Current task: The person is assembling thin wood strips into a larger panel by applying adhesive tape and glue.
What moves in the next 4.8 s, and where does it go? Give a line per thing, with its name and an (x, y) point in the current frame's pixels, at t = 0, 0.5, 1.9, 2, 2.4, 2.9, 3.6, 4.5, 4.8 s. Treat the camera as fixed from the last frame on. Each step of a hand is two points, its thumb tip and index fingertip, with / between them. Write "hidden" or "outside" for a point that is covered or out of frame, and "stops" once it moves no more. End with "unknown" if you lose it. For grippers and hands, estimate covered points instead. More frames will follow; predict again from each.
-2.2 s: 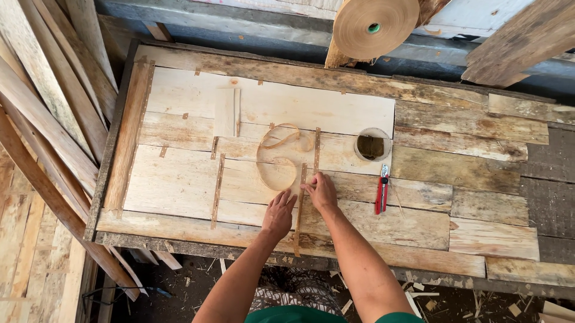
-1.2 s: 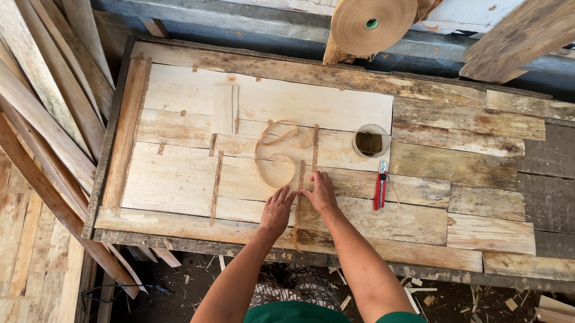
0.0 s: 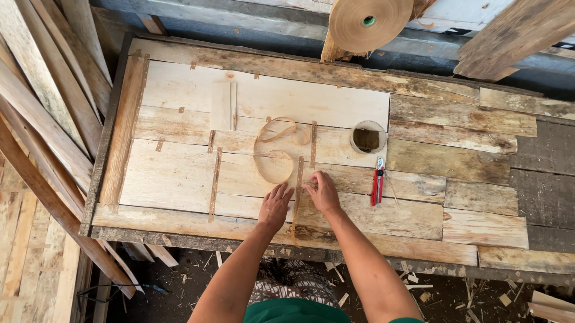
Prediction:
left hand: (288, 208)/(292, 187) (287, 207)/(291, 187) (288, 207)/(290, 193) (288, 207)/(290, 194) (288, 206)/(289, 193) (288, 211)/(291, 192) (288, 224)/(288, 217) (284, 216)/(286, 213) (286, 223)/(287, 216)
right hand: (301, 186)/(311, 177) (297, 191)/(308, 194) (295, 201)/(309, 195) (296, 198)/(309, 195) (293, 209)/(307, 198) stops

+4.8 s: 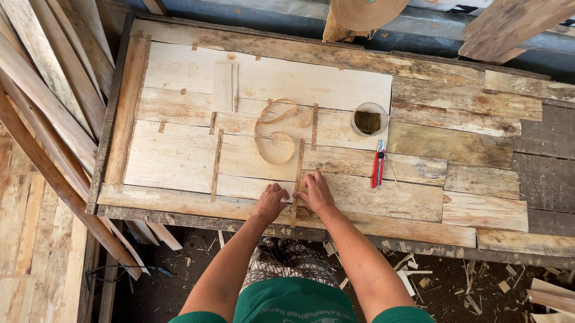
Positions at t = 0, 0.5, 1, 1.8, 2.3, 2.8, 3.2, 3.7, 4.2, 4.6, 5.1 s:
right hand: (293, 196)/(308, 185) (294, 198)/(306, 184) (294, 203)/(305, 183) (296, 206)/(306, 186) (294, 213)/(307, 184) (295, 211)/(308, 183) (300, 189)/(308, 185) (296, 193)/(310, 184) (297, 182)/(312, 183) (294, 179)/(313, 181) (294, 173)/(315, 175)

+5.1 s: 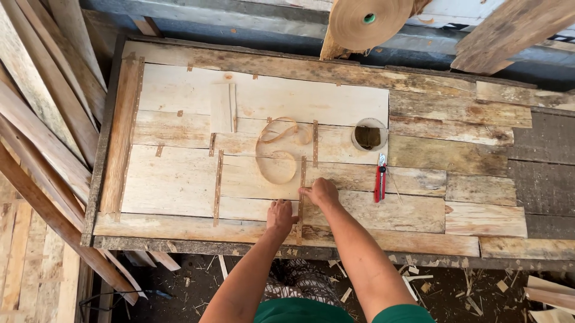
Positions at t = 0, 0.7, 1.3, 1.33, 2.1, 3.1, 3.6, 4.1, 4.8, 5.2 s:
straight strip of brown paper tape: (302, 198) (298, 203) (298, 209) (299, 209) (306, 212) (308, 204) (313, 202) (307, 204) stops
left hand: (298, 219)/(289, 208) (297, 228)/(291, 214) (301, 242)/(302, 223) (301, 239)/(301, 224) (304, 230)/(298, 235) (315, 243)/(312, 242) (285, 211)/(280, 212) stops
right hand: (296, 191)/(318, 192) (302, 211)/(314, 211) (304, 215)/(312, 217) (304, 215)/(311, 217) (299, 222)/(312, 221) (296, 221)/(312, 218) (298, 224)/(312, 219) (296, 220)/(313, 222) (296, 215)/(316, 219) (295, 209)/(313, 221)

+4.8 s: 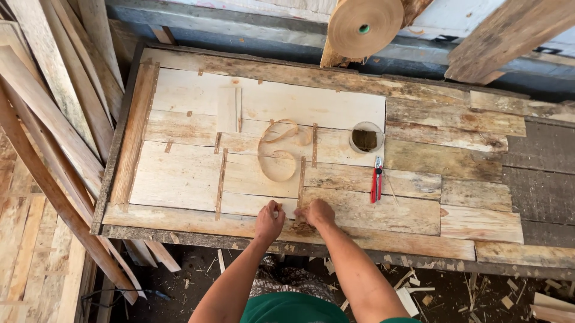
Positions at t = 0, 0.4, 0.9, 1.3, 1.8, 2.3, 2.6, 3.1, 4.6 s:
long curled strip of brown paper tape: (279, 151) (279, 151) (279, 151) (282, 153) (293, 154) (299, 151) (304, 144) (302, 142) (332, 172)
round plastic cup with dark sponge: (366, 138) (366, 138) (366, 138) (366, 138) (366, 138) (366, 138) (368, 140) (369, 137) (314, 126)
left hand: (281, 208)/(278, 207) (281, 208)/(278, 209) (279, 210)/(277, 209) (279, 211)/(277, 211) (288, 200)/(285, 201) (300, 169)/(297, 167) (307, 169)/(305, 168) (306, 164)/(304, 164) (297, 164)/(298, 164)
right hand: (292, 212)/(312, 217) (292, 207)/(309, 218) (293, 200)/(303, 212) (288, 187)/(292, 181) (342, 196)/(346, 190) (369, 181)/(370, 178) (363, 163)/(370, 151) (362, 154)/(361, 155) (316, 147)/(315, 142)

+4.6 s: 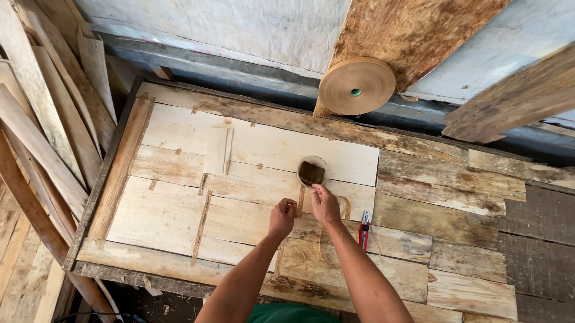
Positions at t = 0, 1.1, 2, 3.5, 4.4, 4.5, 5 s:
short piece of brown paper tape: (294, 206) (317, 172) (318, 172) (309, 185) (266, 214) (261, 213) (253, 214)
left hand: (294, 205)/(294, 205) (310, 171)/(311, 173) (311, 176)/(307, 166) (300, 193)/(297, 191) (264, 221)/(262, 222) (259, 222)/(257, 223) (253, 220)/(251, 222)
right hand: (314, 191)/(314, 185) (322, 171)/(326, 170) (316, 173)/(325, 171) (327, 175)/(326, 172) (269, 205)/(272, 204) (263, 206)/(265, 205) (252, 206)/(255, 204)

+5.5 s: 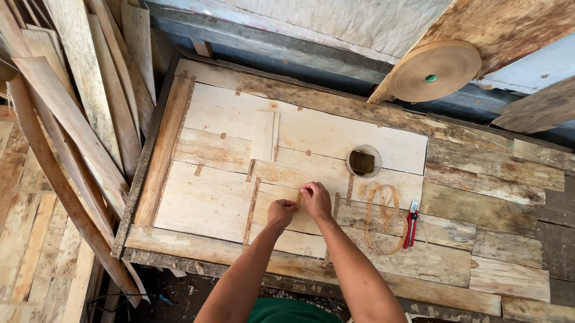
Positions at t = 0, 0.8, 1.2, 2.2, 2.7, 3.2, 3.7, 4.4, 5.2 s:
short piece of brown paper tape: (299, 197) (299, 198) (299, 198) (298, 198) (299, 197) (299, 197) (299, 198) (299, 206) (289, 204)
left hand: (298, 206)/(294, 207) (297, 207)/(287, 204) (298, 207)/(288, 204) (297, 206)/(287, 204) (297, 207)/(287, 204) (300, 205)/(290, 205) (304, 205)/(293, 202) (302, 214)/(294, 209) (292, 208)/(283, 204)

